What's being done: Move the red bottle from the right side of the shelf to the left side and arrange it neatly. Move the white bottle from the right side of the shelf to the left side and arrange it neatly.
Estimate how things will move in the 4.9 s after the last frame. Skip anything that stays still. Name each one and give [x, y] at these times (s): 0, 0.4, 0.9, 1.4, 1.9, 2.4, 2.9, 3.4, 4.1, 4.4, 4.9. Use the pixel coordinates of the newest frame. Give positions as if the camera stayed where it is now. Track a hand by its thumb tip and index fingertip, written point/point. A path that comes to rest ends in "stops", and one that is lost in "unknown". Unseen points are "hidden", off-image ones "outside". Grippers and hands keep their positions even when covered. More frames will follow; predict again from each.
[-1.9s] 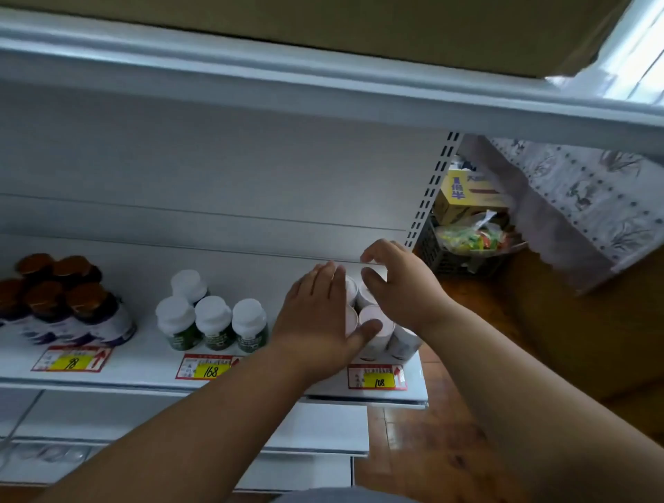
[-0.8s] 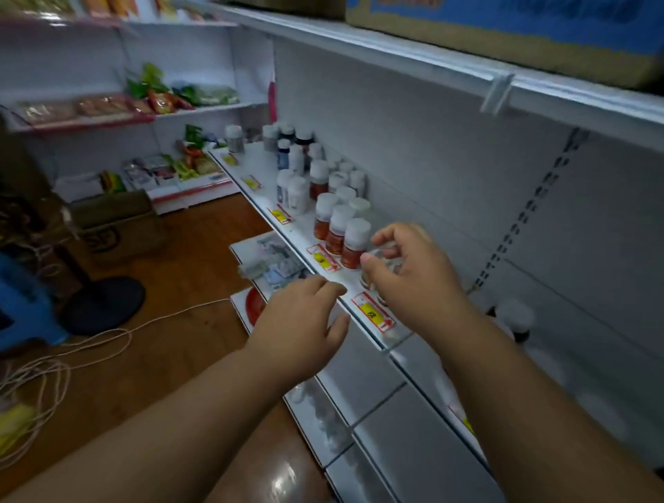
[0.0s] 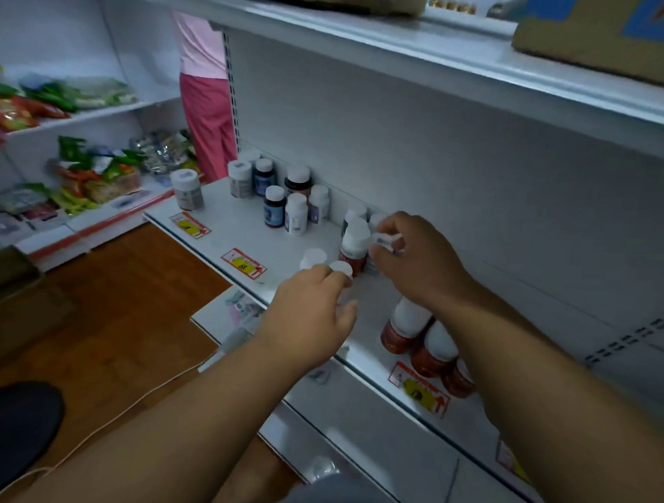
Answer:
red bottle with white cap: [355, 247] [352, 247] [468, 241] [491, 315] [491, 317] [491, 320] stops
white jar with gold-banded label: [378, 251] [378, 251] [378, 251] [378, 251] [378, 251] [378, 251] [370, 259] [369, 231] [237, 200] [195, 198] [203, 197]
left hand: [354, 299]/[347, 280] [339, 273]/[339, 257] [407, 283]/[411, 258] [479, 357]/[474, 279] [480, 360]/[477, 286] [467, 322]/[455, 256] [341, 248]/[346, 218] [321, 208]/[341, 210] [206, 188]/[232, 204] [167, 184]/[180, 162] [176, 200]/[196, 174]
right hand: [372, 244]/[376, 229] [351, 242]/[350, 223] [494, 224]/[507, 198] [495, 312]/[495, 283] [478, 301]/[472, 306] [473, 268]/[471, 287] [364, 242]/[383, 230] [383, 221]/[384, 211] [224, 170]/[232, 168] [188, 188]/[196, 178] [194, 198]/[195, 184]

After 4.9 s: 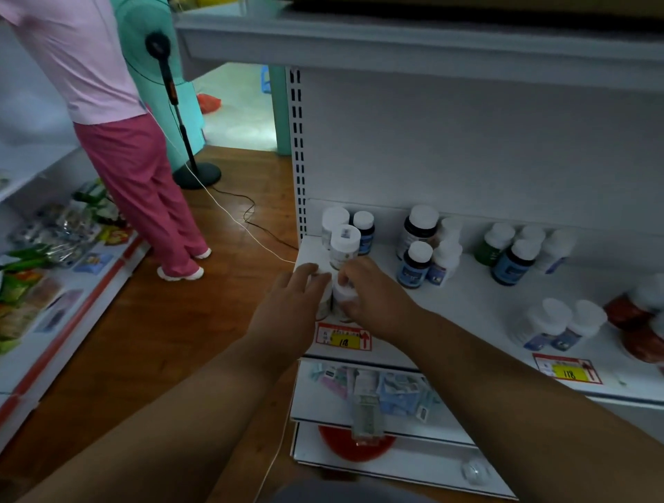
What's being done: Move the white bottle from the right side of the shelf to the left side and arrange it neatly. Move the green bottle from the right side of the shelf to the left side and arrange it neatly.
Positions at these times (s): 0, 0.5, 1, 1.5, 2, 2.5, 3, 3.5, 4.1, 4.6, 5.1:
dark bottle with blue label: [515, 261] [515, 261] [514, 265] [499, 261] [424, 309] [421, 307] [428, 308] [426, 307] hidden hidden hidden
dark bottle with blue label: [414, 264] [414, 264] [414, 264] [414, 264] [414, 264] [416, 263] [433, 259] [446, 314] [462, 315] stops
green bottle with white cap: [494, 243] [494, 243] [494, 243] [494, 243] [494, 243] [494, 243] [494, 243] [494, 243] [493, 245] [469, 250] [520, 244]
left hand: [313, 316]/[326, 272] [394, 289]/[397, 252] [515, 290]/[510, 260] [475, 300]/[462, 270] [431, 343]/[398, 301] [425, 334]/[400, 292] [424, 315]/[426, 281] [427, 313]/[426, 279] [486, 297]/[462, 261] [505, 290]/[491, 261] [556, 277]/[514, 241]
right hand: [344, 303]/[343, 287] [425, 269]/[425, 262] [530, 262]/[522, 243] [507, 252]/[516, 239] [422, 303]/[423, 281] [438, 246]/[431, 237] [449, 248]/[450, 236] [453, 308]/[446, 286] [512, 234]/[507, 218] [482, 245]/[491, 223] [560, 225]/[557, 216]

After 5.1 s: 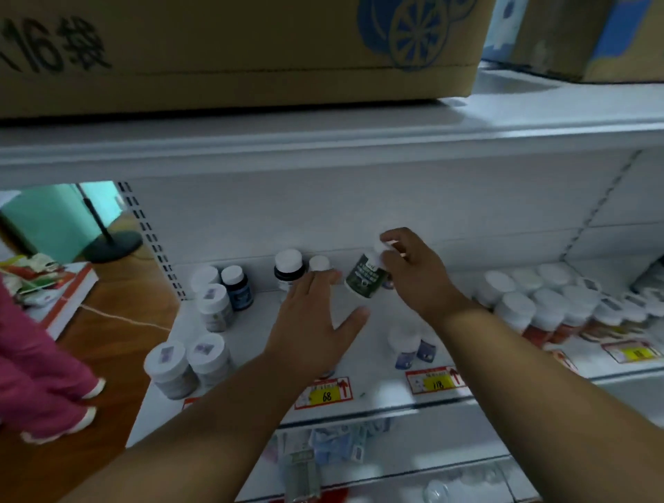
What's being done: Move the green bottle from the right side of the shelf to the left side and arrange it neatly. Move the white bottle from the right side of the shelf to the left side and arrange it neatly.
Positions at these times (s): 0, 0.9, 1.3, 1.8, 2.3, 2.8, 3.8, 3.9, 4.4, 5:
green bottle with white cap: [369, 271] outside outside outside outside outside hidden hidden hidden hidden
left hand: [368, 306]/[343, 275] outside outside outside outside outside outside outside outside [479, 360]/[456, 343]
right hand: [382, 251]/[378, 243] outside outside outside outside outside outside outside outside [447, 265]/[438, 254]

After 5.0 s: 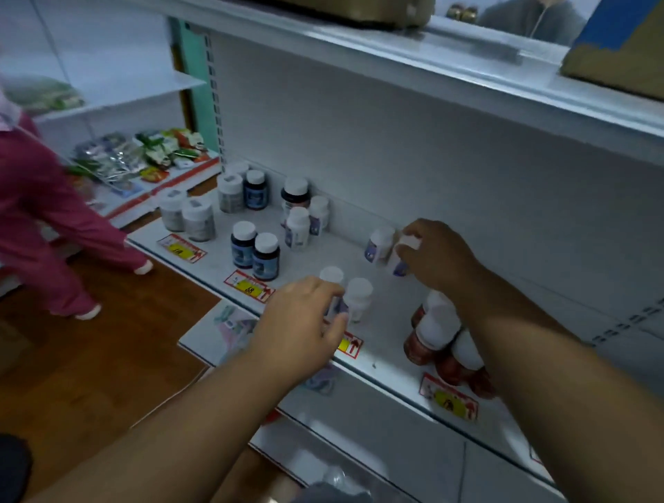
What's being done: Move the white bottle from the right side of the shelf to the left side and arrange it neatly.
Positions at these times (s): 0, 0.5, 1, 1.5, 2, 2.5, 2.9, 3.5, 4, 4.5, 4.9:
small white bottle with purple label: [405, 256] [396, 255] [390, 263] [370, 315] stops
small white bottle with purple label: [379, 246] [379, 246] [379, 246] [379, 246] [379, 246] [362, 243] [336, 257] [329, 251] [322, 245] hidden hidden
small white bottle with purple label: [298, 228] [298, 228] [298, 228] [298, 228] [298, 228] [298, 228] [298, 228] [293, 225] [327, 203] [362, 262] [357, 263]
left hand: [344, 314]/[341, 293] [342, 296]/[348, 263] [356, 309]/[383, 284] [356, 307]/[368, 277] [350, 293]/[363, 255] [301, 290]/[314, 280] [296, 288]/[308, 279] [292, 272]/[294, 266] [297, 269]/[307, 251] [351, 305]/[357, 247] [350, 296]/[350, 238]
right hand: [400, 245]/[404, 236] [402, 255]/[409, 236] [398, 247]/[414, 250] [366, 314]/[385, 286] [381, 253]/[391, 239] [361, 241]/[368, 229] [336, 263]/[337, 248] [293, 218]/[296, 206] [339, 192]/[351, 185] [356, 264]/[366, 263] [361, 238]/[361, 244]

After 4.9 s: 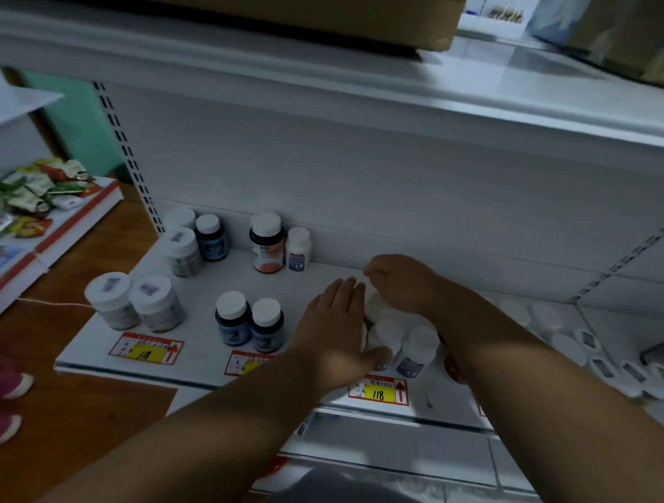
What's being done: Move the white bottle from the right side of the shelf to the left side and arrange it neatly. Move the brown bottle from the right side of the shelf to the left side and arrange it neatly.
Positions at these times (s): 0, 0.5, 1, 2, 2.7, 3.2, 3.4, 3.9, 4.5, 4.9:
small white bottle with purple label: [299, 249] [294, 256] [370, 258] [404, 312] hidden hidden hidden hidden hidden hidden
brown bottle with white and pink label: [267, 243] [267, 243] [267, 243] [267, 243] [267, 243] [261, 248] [263, 247] [382, 252] outside outside
left hand: [388, 346]/[360, 276] [332, 332]/[301, 274] [363, 344]/[349, 283] [399, 362]/[387, 290] [314, 320]/[293, 267] [248, 296]/[225, 253] [246, 296]/[225, 254] [398, 292]/[360, 233] outside outside
right hand: [369, 270]/[365, 273] [294, 251]/[295, 233] [387, 240]/[388, 220] [406, 299]/[400, 304] [320, 251]/[323, 239] [258, 239]/[267, 221] [266, 231]/[269, 222] [394, 235]/[404, 209] outside outside

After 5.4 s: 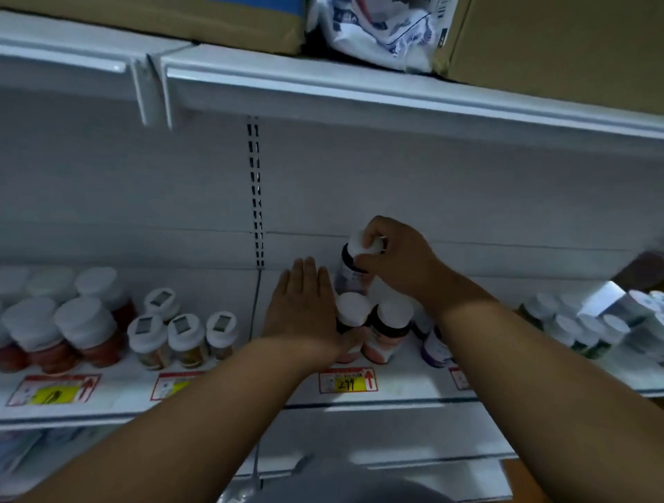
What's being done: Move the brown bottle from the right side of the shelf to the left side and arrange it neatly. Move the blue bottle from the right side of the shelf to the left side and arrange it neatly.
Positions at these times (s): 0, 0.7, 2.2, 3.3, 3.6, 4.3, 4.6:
brown bottle with white and pink label: [358, 263] [339, 278] hidden hidden hidden hidden hidden
left hand: [367, 324]/[323, 258] [351, 312]/[307, 259] outside outside outside outside outside
right hand: [360, 259]/[370, 249] [333, 261]/[333, 263] outside outside outside outside outside

